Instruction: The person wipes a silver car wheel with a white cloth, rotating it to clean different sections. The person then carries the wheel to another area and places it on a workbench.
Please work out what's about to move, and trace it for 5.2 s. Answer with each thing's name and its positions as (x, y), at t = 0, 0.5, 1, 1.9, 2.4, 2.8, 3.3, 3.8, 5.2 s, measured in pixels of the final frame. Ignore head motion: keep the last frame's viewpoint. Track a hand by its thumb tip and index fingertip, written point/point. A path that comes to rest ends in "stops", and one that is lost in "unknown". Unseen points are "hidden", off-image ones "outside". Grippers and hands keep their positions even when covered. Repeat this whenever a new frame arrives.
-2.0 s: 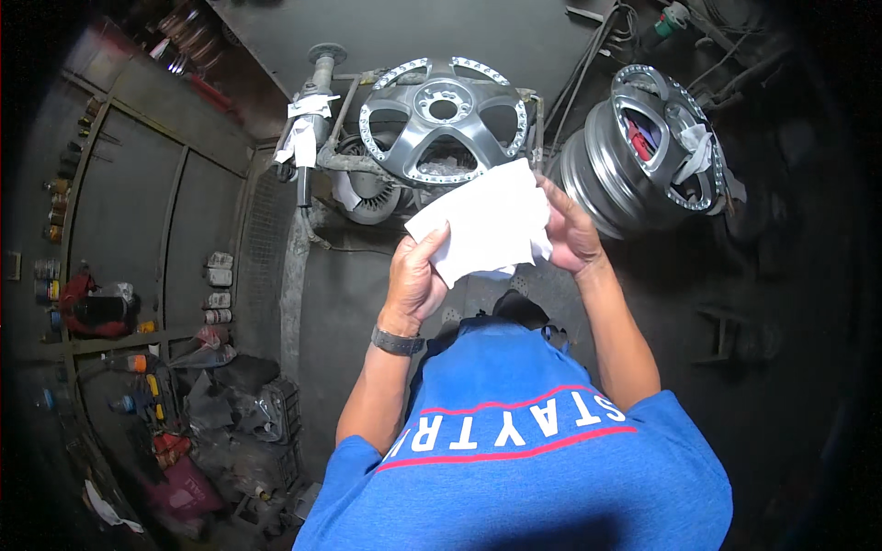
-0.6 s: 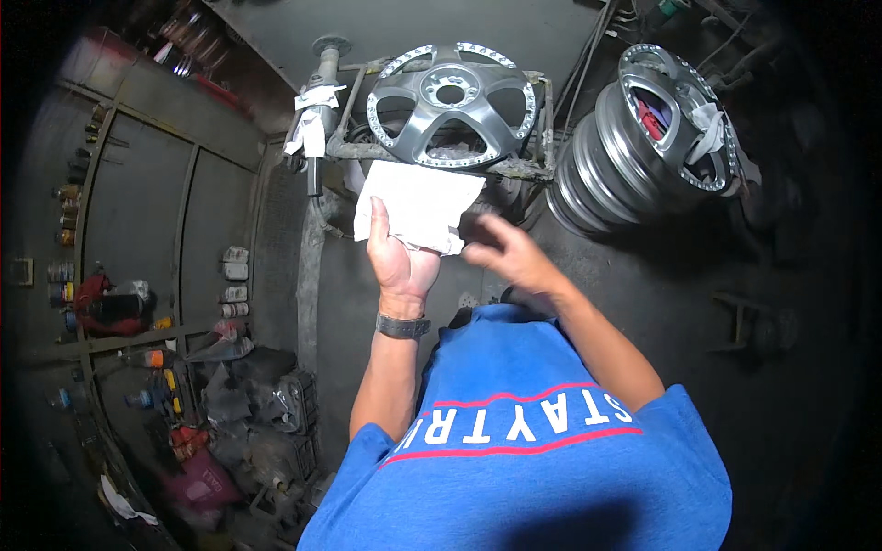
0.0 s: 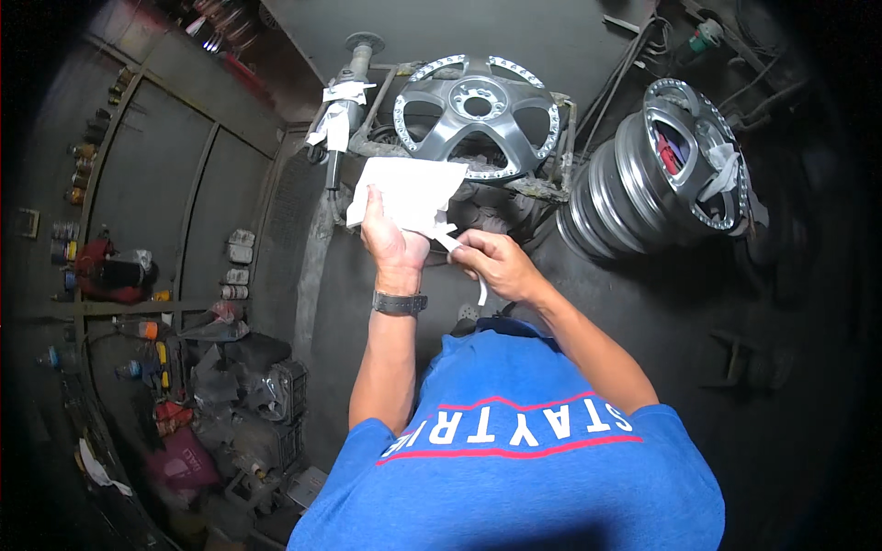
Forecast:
white cloth: (409, 194) (430, 182) (415, 226) (551, 258) (619, 244) (627, 248) (642, 230) (586, 278) (563, 348)
knife: hidden hidden hidden (752, 207) (752, 207) (739, 196) (767, 193) (636, 320) (598, 354)
left hand: (374, 186)/(395, 168) (410, 166)/(440, 174) (387, 203)/(407, 215) (567, 259)/(563, 260) (632, 244)/(623, 248) (634, 256)/(625, 242) (648, 223)/(643, 219) (591, 272)/(587, 258) (582, 339)/(574, 326)
right hand: (455, 254)/(451, 263) (453, 251)/(459, 252) (416, 268)/(424, 271) (634, 181)/(622, 198) (705, 224)/(701, 229) (737, 214)/(745, 216) (760, 215)/(754, 216) (650, 339)/(650, 326) (611, 380)/(610, 361)

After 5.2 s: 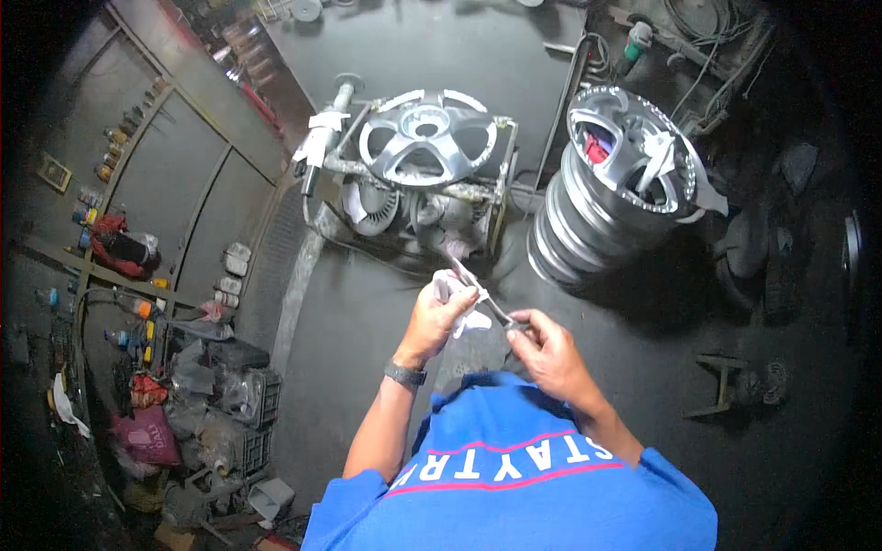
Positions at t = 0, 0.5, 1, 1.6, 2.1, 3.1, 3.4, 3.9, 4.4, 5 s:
white cloth: (460, 300) (484, 291) (483, 271) (467, 265) (429, 292) (370, 362) (369, 324) (381, 216) (372, 147) (348, 199)
knife: (488, 299) (509, 285) (710, 203) hidden hidden hidden hidden hidden hidden hidden
left hand: (477, 290)/(473, 282) (495, 281)/(491, 278) (494, 260)/(490, 253) (468, 265)/(459, 242) (400, 307)/(380, 292) (357, 368)/(339, 348) (321, 339)/(331, 323) (349, 231)/(350, 222) (356, 207)/(360, 205) (332, 189)/(347, 192)
right hand: (511, 333)/(514, 318) (533, 322)/(531, 312) (702, 254)/(697, 243) (701, 207)/(709, 203) (701, 201)/(710, 198) (394, 338)/(383, 324) (376, 276)/(372, 271) (382, 178)/(379, 178) (378, 168)/(374, 163) (359, 171)/(362, 173)

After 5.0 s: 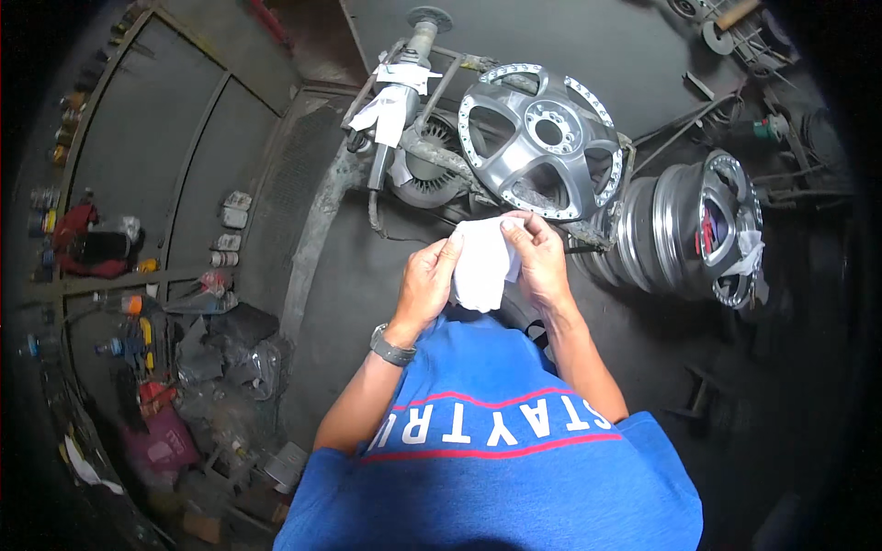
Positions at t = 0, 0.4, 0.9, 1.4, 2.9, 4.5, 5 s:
white cloth: (482, 260) (494, 274) (466, 262) (509, 254) (571, 158) (506, 181) (499, 170)
left hand: (461, 243)/(471, 238) (478, 253)/(482, 249) (459, 241)/(462, 238) (431, 246)/(433, 246) (440, 271)/(445, 272) (445, 289)/(450, 286) (449, 282)/(454, 280)
right hand: (506, 225)/(501, 219) (517, 239)/(513, 232) (529, 259)/(483, 234) (527, 242)/(524, 227) (580, 130)/(579, 123) (528, 207)/(502, 203) (510, 202)/(486, 186)

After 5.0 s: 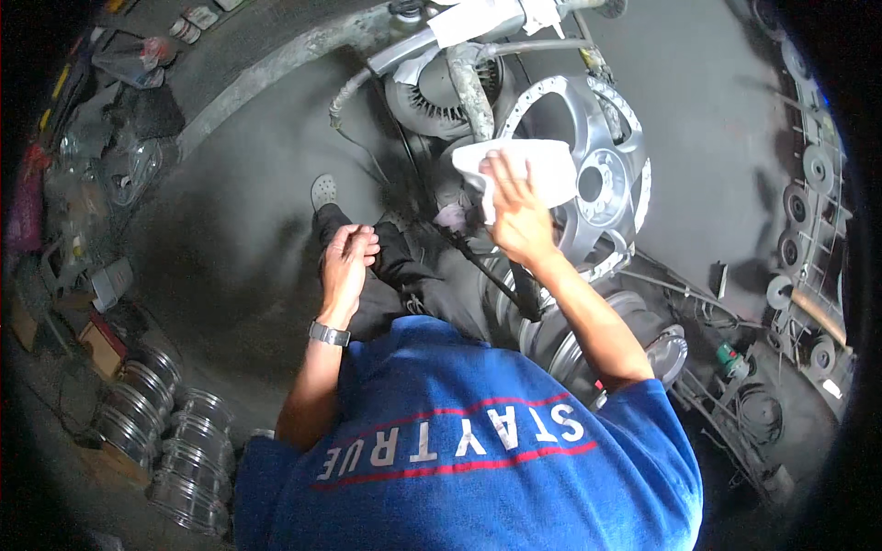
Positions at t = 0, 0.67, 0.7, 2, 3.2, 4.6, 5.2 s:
white cloth: (517, 172) (539, 182) (541, 178) (545, 186) (510, 178) (587, 139) (593, 141)
left hand: (364, 232)/(370, 232) (370, 230)/(376, 229) (370, 229)/(377, 229) (373, 220)/(379, 222) (372, 222)/(377, 223) (390, 198)/(394, 201) (405, 152)/(405, 160)
right hand: (495, 210)/(488, 173) (514, 211)/(521, 168) (508, 209)/(513, 166) (524, 210)/(532, 177) (497, 209)/(498, 166) (561, 148)/(576, 137) (569, 143)/(581, 136)

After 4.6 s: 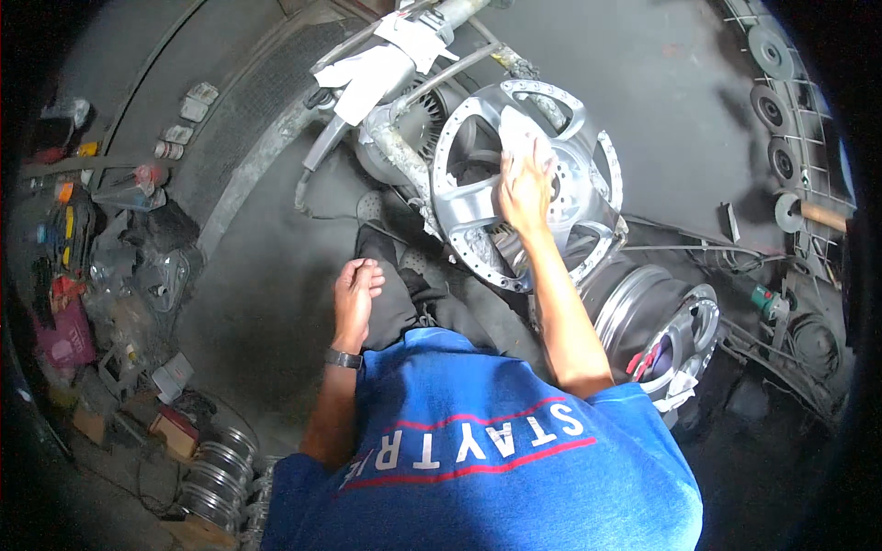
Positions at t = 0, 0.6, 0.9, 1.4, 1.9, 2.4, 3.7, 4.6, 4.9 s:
white cloth: (524, 142) (531, 141) (493, 130) (509, 110) (493, 124) (544, 151) (554, 118) (592, 243) (576, 218)
left hand: (368, 263)/(375, 263) (369, 219)/(373, 225) (370, 204)/(373, 211) (365, 197)/(367, 206) (363, 190)/(366, 196) (366, 188)/(366, 197) (372, 152)/(364, 147) (368, 141)/(366, 144) (368, 135)/(368, 146)
right hand: (500, 163)/(514, 144) (507, 154)/(519, 140) (474, 143)/(479, 110) (479, 128)/(486, 108) (465, 137)/(470, 116) (524, 157)/(545, 145) (557, 99)/(559, 99) (593, 225)/(585, 234) (550, 209)/(562, 209)

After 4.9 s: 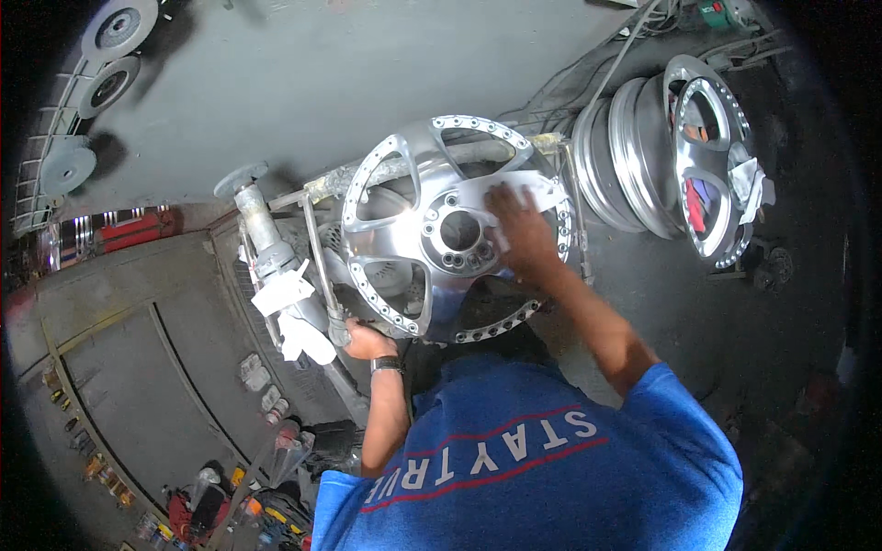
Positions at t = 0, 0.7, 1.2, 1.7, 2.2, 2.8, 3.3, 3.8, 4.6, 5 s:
white cloth: (513, 197) (545, 170) (427, 129) (530, 145) (551, 278) (514, 251) (529, 274) (548, 285) (533, 261) (442, 298)
left hand: (348, 317)/(357, 319) (350, 316)/(355, 323) (355, 320)/(353, 320) (349, 317)/(360, 319) (347, 304)/(353, 309) (351, 303)/(350, 312) (345, 303)/(354, 311) (345, 303)/(352, 313) (345, 298)/(354, 305) (350, 298)/(349, 304)
right hand: (488, 224)/(497, 203) (528, 175)/(534, 161) (397, 156)/(402, 148) (529, 148)/(535, 157) (531, 286)/(539, 274) (482, 267)/(489, 240) (491, 288)/(502, 264) (525, 286)/(540, 270) (489, 263)/(499, 242) (443, 325)/(437, 296)

